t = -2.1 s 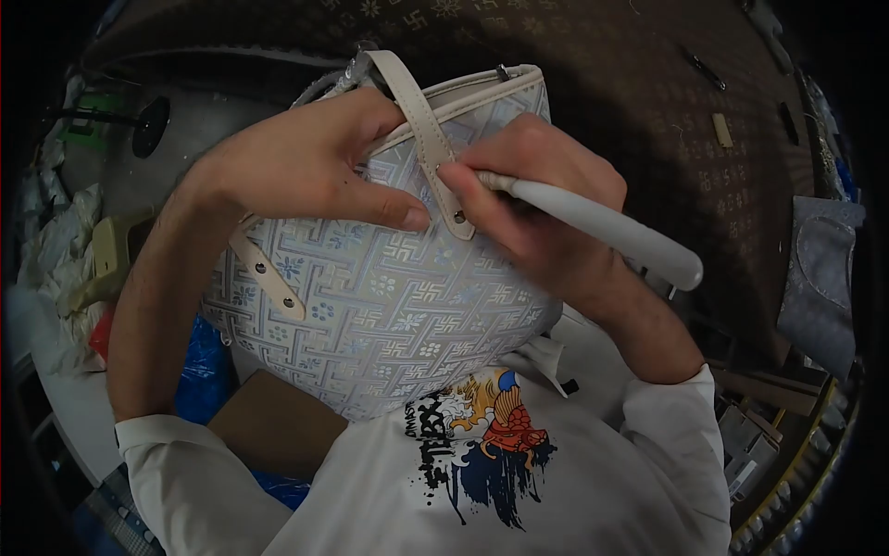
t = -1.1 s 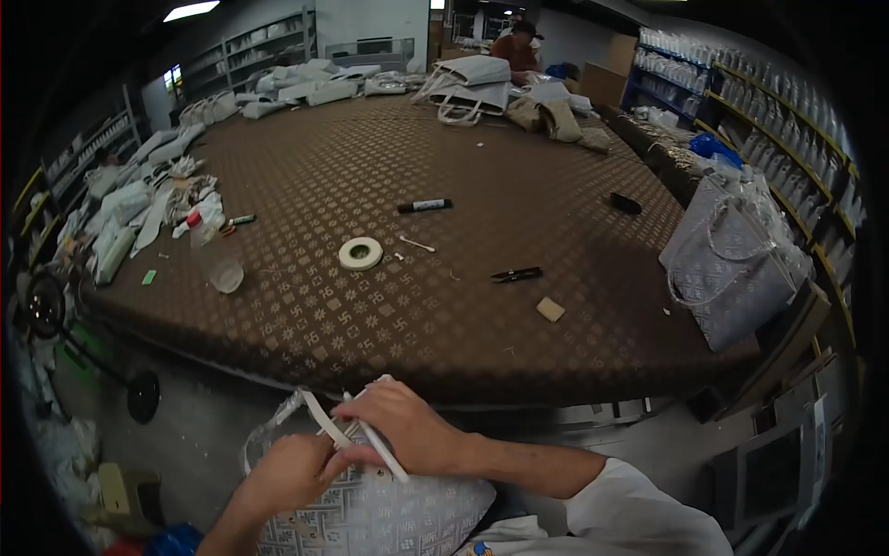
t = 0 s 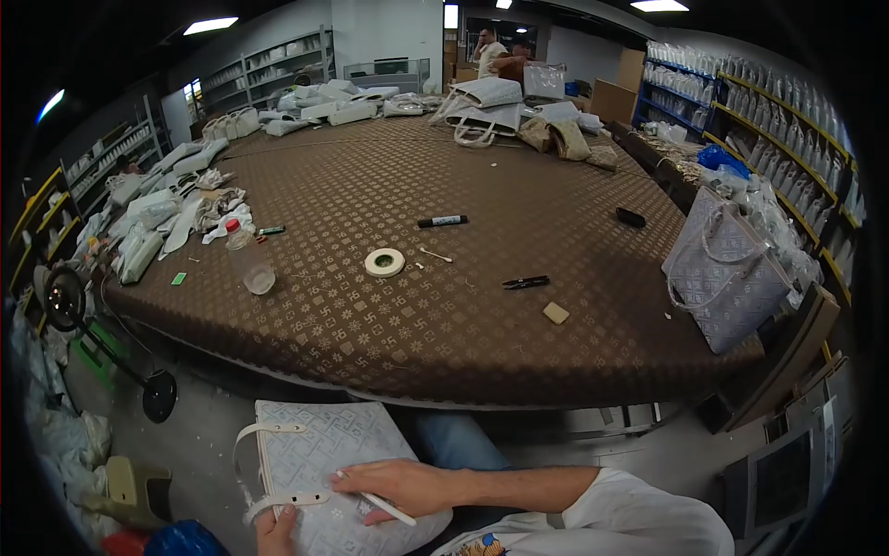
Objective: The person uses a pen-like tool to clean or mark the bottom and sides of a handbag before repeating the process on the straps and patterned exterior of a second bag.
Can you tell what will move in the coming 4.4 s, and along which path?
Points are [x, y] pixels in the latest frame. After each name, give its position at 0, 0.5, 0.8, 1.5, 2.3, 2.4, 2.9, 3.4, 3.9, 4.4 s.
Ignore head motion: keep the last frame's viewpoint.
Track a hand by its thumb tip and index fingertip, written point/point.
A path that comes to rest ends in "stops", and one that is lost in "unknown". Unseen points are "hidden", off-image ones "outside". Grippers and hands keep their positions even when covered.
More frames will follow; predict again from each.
silver patterned handbag with cream straps: [344, 473] [381, 497] [376, 497] [383, 485] [381, 488] [382, 491] [366, 505] [307, 508] [330, 526] [365, 512]
white pen-like tool: [378, 502] [386, 547] [388, 543] [391, 544] outside outside outside outside outside outside
left hand: [294, 508]/[301, 500] outside outside [343, 539]/[357, 517] [357, 554]/[372, 537] outside/[369, 541] [321, 553]/[337, 541] outside/[300, 549] outside/[293, 550] outside
right hand: [372, 526]/[336, 485] outside/[352, 533] outside/[352, 529] outside/[357, 530] outside outside outside outside outside outside

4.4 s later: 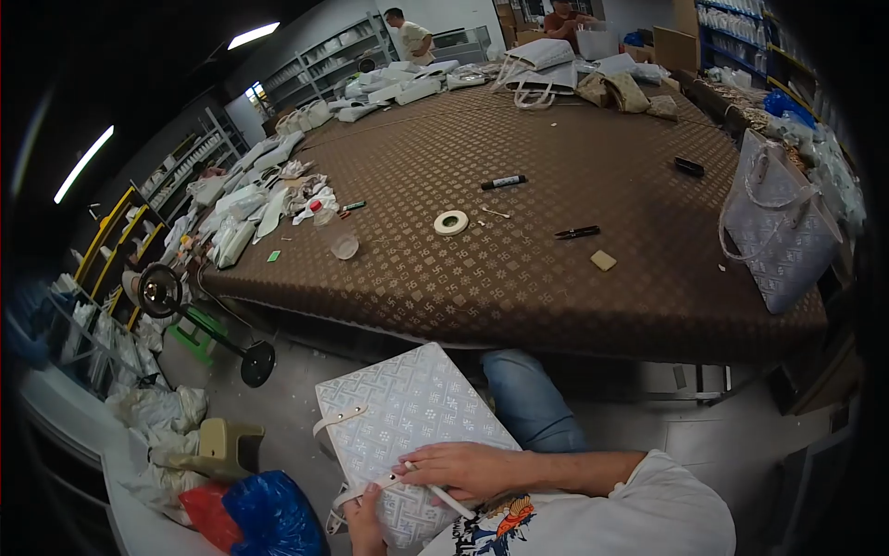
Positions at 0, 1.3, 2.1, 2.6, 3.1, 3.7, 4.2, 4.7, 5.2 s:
silver patterned handbag with cream straps: [411, 428] [413, 424] [439, 417] [454, 404] [458, 400] [460, 398] [460, 397] [461, 389] [446, 381]
white pen-like tool: [439, 492] [630, 404] [490, 407] [465, 378] [465, 370] [464, 366] [476, 385] [466, 412] [444, 324]
left hand: [373, 486]/[370, 474] [372, 476]/[368, 454] [427, 466]/[424, 451] [441, 433]/[441, 425] [446, 429]/[443, 416] [448, 424]/[446, 416] [446, 430]/[445, 418] [445, 430]/[442, 418] [420, 479]/[422, 465]
right hand: [436, 502]/[406, 477] [615, 397]/[607, 398] [461, 428]/[461, 427] [437, 401]/[439, 399] [437, 394]/[443, 396] [440, 395]/[447, 394] [438, 401]/[445, 398] [431, 410]/[436, 404] [419, 326]/[424, 303]

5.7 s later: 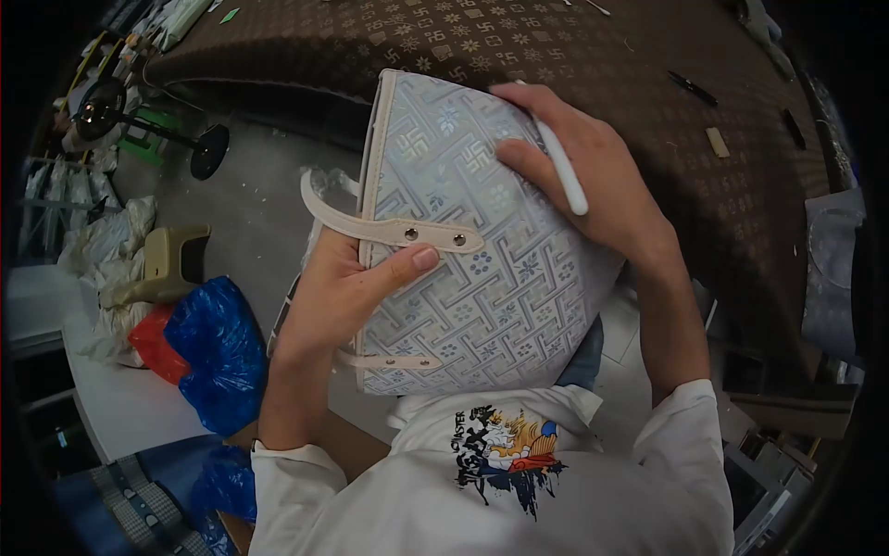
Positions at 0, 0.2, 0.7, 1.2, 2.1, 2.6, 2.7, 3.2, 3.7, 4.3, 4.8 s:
silver patterned handbag with cream straps: [479, 243] [475, 239] [409, 379] hidden hidden hidden hidden [464, 363] [425, 312] [419, 226] [433, 234]
white pen-like tool: [556, 156] [612, 180] hidden hidden hidden hidden hidden [490, 446] [455, 348] [489, 268] [487, 242]
right hand: [501, 151]/[507, 97] [554, 175]/[573, 115] unknown

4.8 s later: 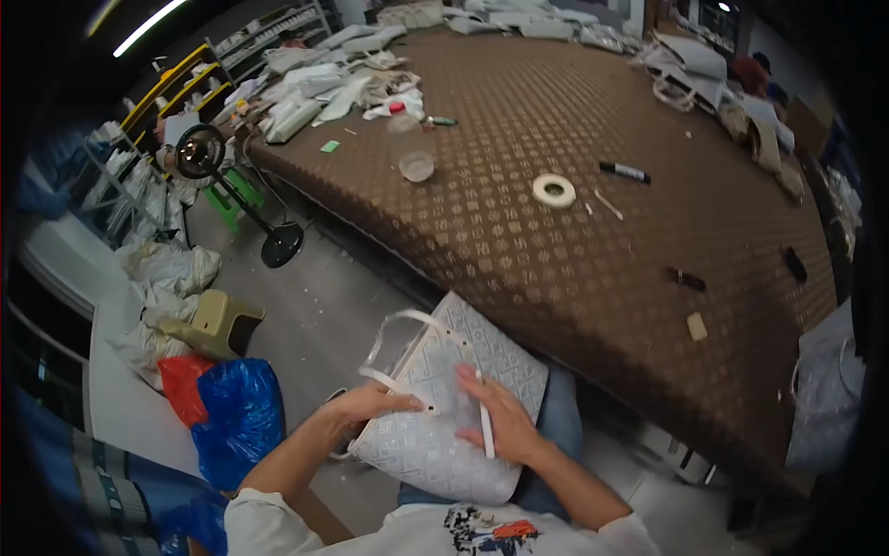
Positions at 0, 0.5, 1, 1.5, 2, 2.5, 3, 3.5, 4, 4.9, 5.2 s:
silver patterned handbag with cream straps: [451, 403] [455, 402] [462, 392] [463, 399] [465, 415] stops
white pen-like tool: [485, 417] [483, 422] [506, 421] [539, 379] [500, 374] [503, 372] [494, 368] [496, 371] [497, 367] stops
left hand: [415, 405]/[420, 395] [408, 417]/[416, 408] [421, 409]/[425, 400] [438, 421]/[444, 402] [447, 422]/[451, 404] [444, 425]/[448, 399] [445, 426]/[448, 405] [443, 431]/[447, 407] stops
right hand: [460, 438]/[461, 388] [461, 436]/[459, 394] [489, 420]/[485, 388] [503, 382]/[491, 380] [465, 386]/[465, 385] [466, 387]/[468, 389] [456, 391]/[465, 392] stops

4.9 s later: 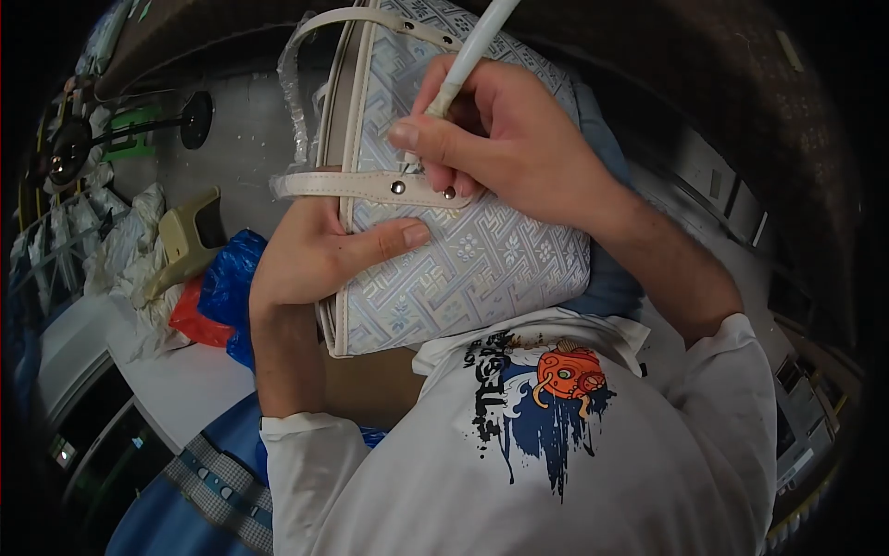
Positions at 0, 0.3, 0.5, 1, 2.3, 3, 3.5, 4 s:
silver patterned handbag with cream straps: [456, 197] [455, 192] [451, 189] [425, 182] [419, 195] [420, 191] stops
white pen-like tool: [463, 67] [464, 58] [478, 82] hidden [503, 156] [529, 252] [491, 252] [484, 246]
left hand: [416, 242]/[413, 178] [418, 246]/[415, 175] [409, 244]/[407, 174] [346, 260]/[352, 194] [409, 270]/[409, 228] [409, 262]/[403, 221] [439, 263]/[432, 234] [436, 266]/[427, 238]

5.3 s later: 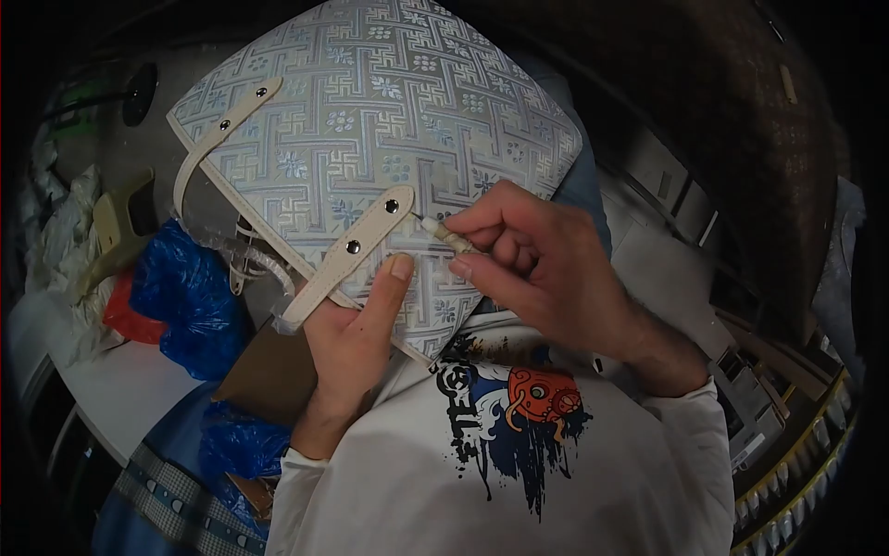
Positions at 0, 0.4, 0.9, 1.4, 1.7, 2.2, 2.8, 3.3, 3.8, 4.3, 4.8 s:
white pen-like tool: [453, 240] [460, 240] [454, 236] [473, 248] [460, 243] [457, 241] [467, 234] [460, 230] [484, 241] [487, 237] [495, 234]
right hand: [463, 268]/[465, 236] [469, 268]/[468, 235] [470, 260]/[459, 229] [477, 263]/[466, 231] [474, 261]/[460, 231] [475, 264]/[469, 232] [501, 247]/[482, 221] [491, 245]/[478, 221] [488, 252]/[482, 221] [492, 249]/[486, 216] [497, 244]/[492, 216]

